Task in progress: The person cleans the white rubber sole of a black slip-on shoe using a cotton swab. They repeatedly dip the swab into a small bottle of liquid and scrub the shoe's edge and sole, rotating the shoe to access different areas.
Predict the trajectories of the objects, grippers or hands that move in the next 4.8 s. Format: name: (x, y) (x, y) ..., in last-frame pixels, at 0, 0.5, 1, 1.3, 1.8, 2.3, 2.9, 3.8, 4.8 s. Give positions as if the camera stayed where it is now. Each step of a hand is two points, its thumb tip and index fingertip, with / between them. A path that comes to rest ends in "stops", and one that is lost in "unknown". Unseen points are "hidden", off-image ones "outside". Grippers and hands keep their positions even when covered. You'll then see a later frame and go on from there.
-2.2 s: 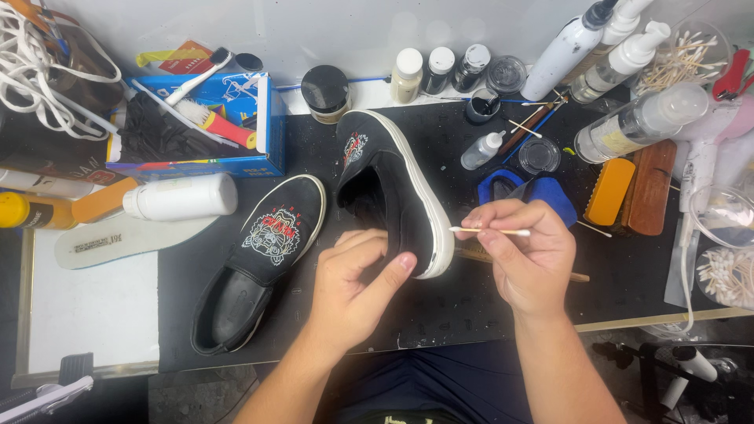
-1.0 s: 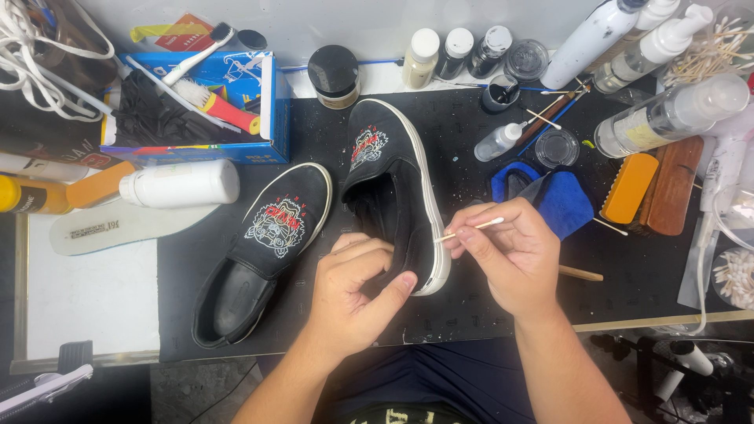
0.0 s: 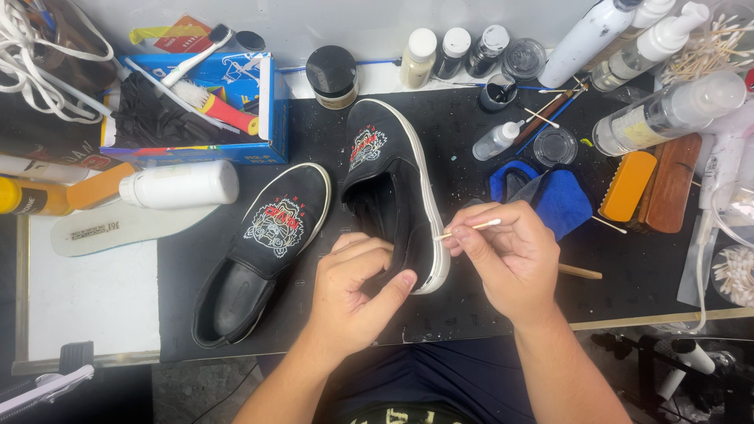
black slip-on shoe with tiger embroidery: (394, 194) (395, 193) (405, 184) (407, 185) (408, 186) (409, 186) stops
wooden cotton swab: (468, 230) (469, 234) (495, 269) (495, 265) (494, 268) (494, 266) (493, 265) (498, 269) (496, 276)
left hand: (411, 279)/(389, 279) (414, 278)/(392, 278) (431, 258)/(419, 259) (432, 256)/(422, 256) (433, 257)/(423, 257) (432, 257)/(427, 256) (434, 255)/(431, 254) (436, 254)/(429, 254) (443, 257)/(435, 257)
right hand: (462, 231)/(472, 223) (461, 235)/(471, 227) (487, 266)/(504, 263) (486, 264)/(503, 261) (484, 266)/(499, 264) (485, 269)/(504, 265) (485, 268)/(503, 265) (490, 261)/(509, 263) (479, 262)/(503, 266)

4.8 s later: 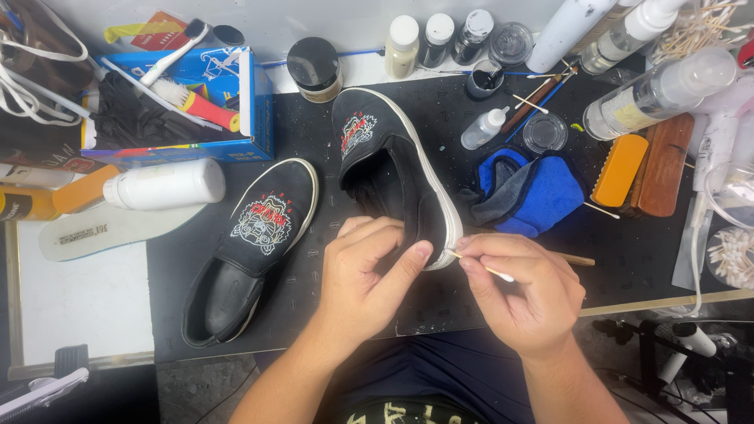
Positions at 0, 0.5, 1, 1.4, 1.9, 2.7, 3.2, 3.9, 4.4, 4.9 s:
black slip-on shoe with tiger embroidery: (397, 177) (398, 175) (400, 174) (400, 174) (402, 174) (426, 147) (432, 175) (422, 177) stops
wooden cotton swab: (482, 265) (495, 257) (478, 246) (471, 250) (470, 253) (537, 223) (568, 244) (523, 260) stops
left hand: (428, 248)/(421, 248) (427, 248)/(422, 245) (431, 246)/(424, 244) (431, 247)/(424, 245) (435, 249)/(425, 247) (481, 186)/(441, 202) (520, 227)/(473, 223) (513, 220)/(492, 216) (520, 194)/(486, 218) (519, 210)/(500, 217)
right hand: (464, 252)/(489, 255) (481, 253)/(499, 249) (471, 251)/(476, 236) (468, 254)/(465, 239) (468, 253)/(466, 238) (535, 230)/(544, 218) (564, 245)/(575, 240) (517, 258)/(533, 266) stops

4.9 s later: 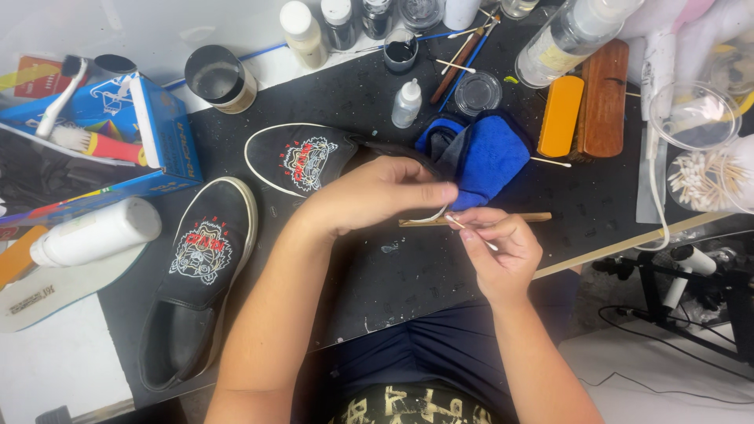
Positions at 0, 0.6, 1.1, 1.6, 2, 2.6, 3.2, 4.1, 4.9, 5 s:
wooden cotton swab: (472, 233) (464, 229) (463, 229) (462, 229) (459, 231) (456, 234) (454, 235) (481, 198) (462, 196) (462, 196)
right hand: (467, 230)/(481, 236) (457, 227)/(471, 232) (459, 226)/(471, 233) (458, 225)/(471, 234) (457, 225)/(470, 236) (453, 227)/(468, 240) (451, 228)/(465, 242) (480, 202)/(489, 176) (460, 197)/(465, 168) (460, 196)/(467, 169)

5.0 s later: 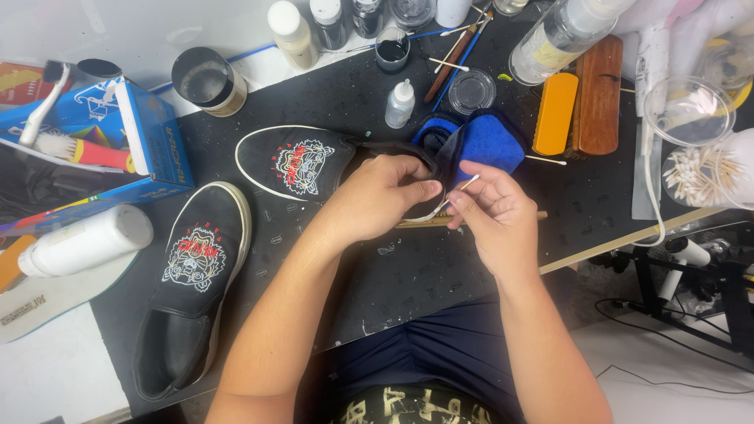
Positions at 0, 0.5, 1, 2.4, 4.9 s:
black slip-on shoe with tiger embroidery: (339, 168) (339, 167) (338, 165) (283, 215) (283, 173)
wooden cotton swab: (457, 193) (457, 199) (457, 200) (378, 264) (493, 83)
left hand: (439, 186)/(429, 192) (439, 185)/(428, 191) (439, 183)/(430, 188) (252, 222)/(267, 241) (302, 217)/(308, 209)
right hand: (456, 193)/(462, 165) (453, 201)/(463, 175) (452, 202)/(463, 178) (399, 249)/(392, 245) (720, 162)/(729, 156)

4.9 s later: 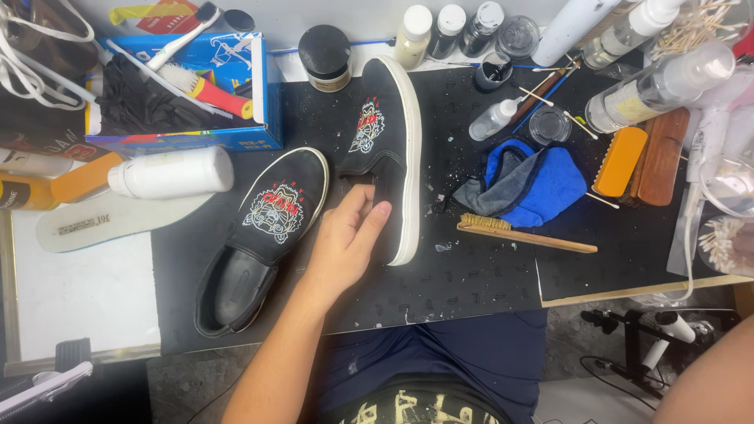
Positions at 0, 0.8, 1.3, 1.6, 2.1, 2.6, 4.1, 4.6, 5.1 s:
black slip-on shoe with tiger embroidery: (382, 163) (386, 171) (383, 186) stops
wooden cotton swab: hidden hidden (615, 208) (495, 230) (428, 220) (429, 226) (440, 219) (442, 219) (438, 225)
small clear dropper bottle: (492, 120) (492, 120) (492, 120) (492, 120) (492, 120) (492, 120) (490, 201) (490, 175) (490, 118)
left hand: (386, 206)/(387, 201) (407, 216)/(394, 208) (432, 241)/(413, 212) (482, 246)/(480, 224) (437, 233)/(439, 220) (432, 239)/(424, 218) (447, 231)/(438, 219) (446, 233)/(440, 221) (437, 238)/(434, 216)
right hand: (729, 251)/(737, 247) outside (635, 219)/(648, 217) (498, 234)/(512, 227) (483, 246)/(486, 238) (483, 156)/(513, 125) (506, 216)/(502, 184) (490, 192)/(503, 160) (476, 135)/(502, 106)

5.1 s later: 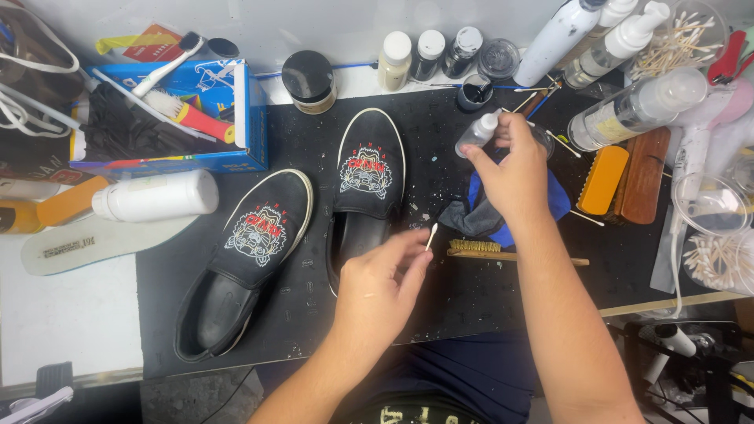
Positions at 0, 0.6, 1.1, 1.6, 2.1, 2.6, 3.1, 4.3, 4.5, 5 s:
black slip-on shoe with tiger embroidery: (365, 203) (365, 203) (367, 205) (363, 187) (383, 177) stops
wooden cotton swab: (428, 243) (435, 237) (484, 212) (481, 226) (473, 253) (472, 255) (471, 260) (468, 266) stops
left hand: (427, 256)/(423, 233) (435, 237)/(407, 245) (397, 282)/(377, 245) (390, 254)/(381, 219) (423, 229)/(415, 210) (428, 224)/(421, 209) (429, 225)/(421, 212) stops
right hand: (465, 150)/(489, 121) (435, 248)/(447, 240) (483, 214)/(497, 210) (485, 229)/(491, 215) (463, 256)/(477, 247) (459, 251)/(475, 245) (456, 256)/(474, 250) (451, 262)/(468, 256) (447, 266)/(464, 260) (446, 267)/(463, 262)

